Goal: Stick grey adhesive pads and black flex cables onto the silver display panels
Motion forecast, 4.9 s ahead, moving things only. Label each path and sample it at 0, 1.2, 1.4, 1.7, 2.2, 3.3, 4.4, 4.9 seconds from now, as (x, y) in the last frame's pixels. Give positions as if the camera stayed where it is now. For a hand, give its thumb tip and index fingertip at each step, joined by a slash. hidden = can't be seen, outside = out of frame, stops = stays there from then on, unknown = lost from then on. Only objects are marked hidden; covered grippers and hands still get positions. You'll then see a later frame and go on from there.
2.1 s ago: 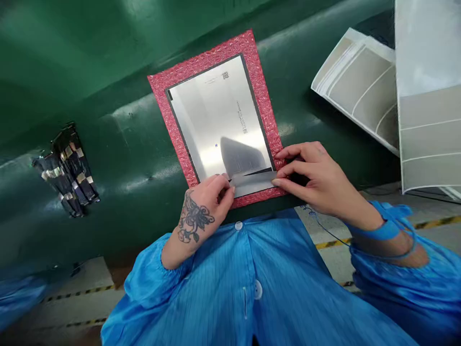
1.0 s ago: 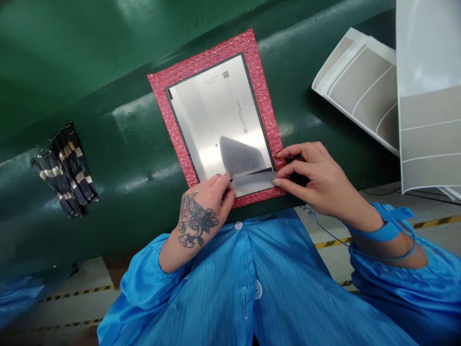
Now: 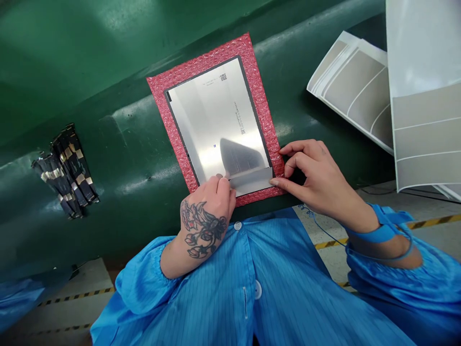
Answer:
left hand: (229, 188)/(225, 195) (207, 194)/(211, 195) (209, 194)/(213, 196) (210, 194)/(213, 196) (211, 193)/(213, 196) (211, 194)/(213, 195) (88, 183)/(76, 189) (83, 184)/(74, 188)
right hand: (273, 177)/(288, 179) (241, 207)/(232, 184) (239, 211)/(227, 192) (249, 216)/(236, 204) (244, 216)/(232, 201) (220, 210)/(223, 177) (236, 104)/(227, 103) (245, 100)/(234, 99)

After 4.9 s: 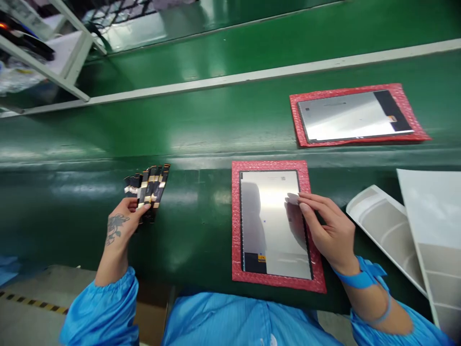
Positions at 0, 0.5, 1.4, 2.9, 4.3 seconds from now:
black flex cable: hidden hidden (137, 203) (277, 213) (271, 221)
left hand: (150, 204)/(141, 203) (135, 201)/(127, 204) (130, 201)/(129, 204) (258, 264)/(262, 257) (254, 267)/(262, 265)
right hand: (303, 206)/(294, 201) (299, 206)/(297, 202) (301, 206)/(298, 200) (266, 234)/(268, 237) (262, 245)/(262, 249)

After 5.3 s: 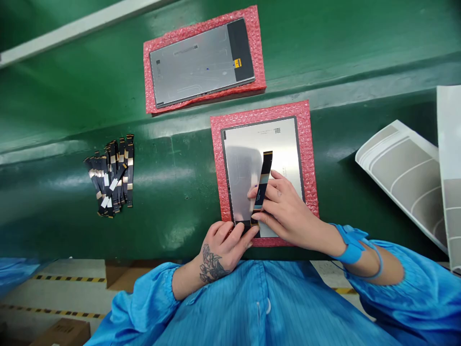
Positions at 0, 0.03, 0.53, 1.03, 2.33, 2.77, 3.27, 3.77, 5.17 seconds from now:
silver display panel on red bubble wrap: (263, 177) (263, 177) (263, 177) (267, 184) (334, 6) outside stops
silver display panel on red bubble wrap: (202, 63) (202, 63) (202, 63) (202, 63) (202, 63) (125, 82) (164, 135) (225, 216) (246, 185)
grey adhesive pad: (272, 231) (272, 231) (272, 231) (272, 231) (277, 27) outside stops
black flex cable: (262, 185) (262, 185) (256, 186) (257, 190) outside outside stops
left hand: (249, 237)/(256, 229) (249, 237)/(256, 228) (245, 239)/(254, 226) (247, 239)/(248, 215) (107, 139)/(115, 136) (110, 92)/(89, 101) unknown
right hand: (253, 212)/(256, 214) (253, 211)/(256, 214) (294, 173)/(320, 139) (294, 197)/(294, 177) (321, 36)/(311, 39) (246, 163)/(246, 151) (279, 175)/(272, 163) (336, 247)/(260, 266) outside

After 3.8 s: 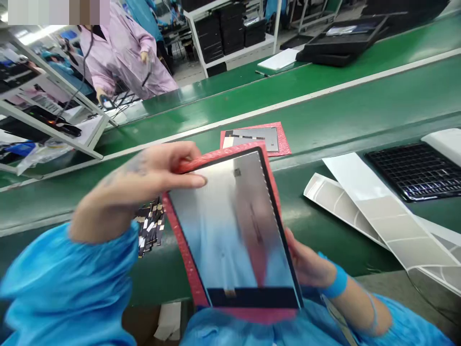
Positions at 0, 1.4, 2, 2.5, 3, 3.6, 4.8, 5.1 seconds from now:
silver display panel on red bubble wrap: (232, 231) (246, 219) stops
grey adhesive pad: hidden (392, 220) (392, 220) (395, 220) (406, 223) (401, 235) (268, 252) (268, 255)
right hand: (281, 225)/(255, 255) (409, 209)/(401, 217) (403, 209)/(408, 221) (403, 212)/(405, 220) (419, 221)/(416, 226) (438, 253)/(436, 255) (285, 253)/(292, 262) (288, 259)/(290, 265)

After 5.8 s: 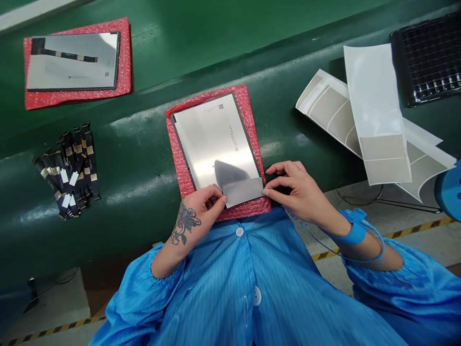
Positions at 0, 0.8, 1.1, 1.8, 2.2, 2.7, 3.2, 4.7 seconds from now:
left hand: (224, 198)/(222, 206) (223, 199)/(222, 206) (223, 199)/(222, 205) (223, 199)/(222, 206) (223, 198)/(223, 206) (223, 197)/(222, 205) (222, 201)/(215, 205) (209, 219)/(191, 188)
right hand: (264, 188)/(264, 194) (264, 189)/(264, 194) (265, 189)/(264, 194) (265, 188)/(265, 194) (264, 188)/(265, 193) (264, 188)/(264, 193) (264, 188)/(268, 191) (224, 221)/(211, 191)

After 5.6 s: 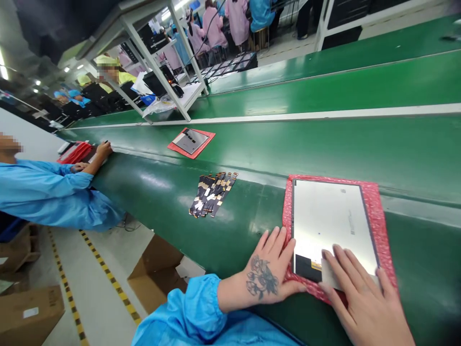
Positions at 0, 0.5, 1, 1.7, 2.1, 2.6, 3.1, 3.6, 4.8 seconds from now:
black flex cable: hidden (208, 198) (241, 204) (341, 235) (346, 232) (334, 232) (326, 229) stops
left hand: (306, 287)/(293, 240) (202, 202)/(202, 202) (240, 213)/(242, 208) (329, 246)/(335, 252) (308, 267)/(314, 257) (301, 267)/(316, 269) stops
right hand: (325, 285)/(328, 250) (351, 288)/(365, 267) (331, 289)/(315, 279) (325, 263)/(340, 281) (334, 249)/(340, 264) (322, 250)/(327, 265) (317, 250)/(321, 261) (317, 249)/(319, 260) (317, 251)/(322, 264)

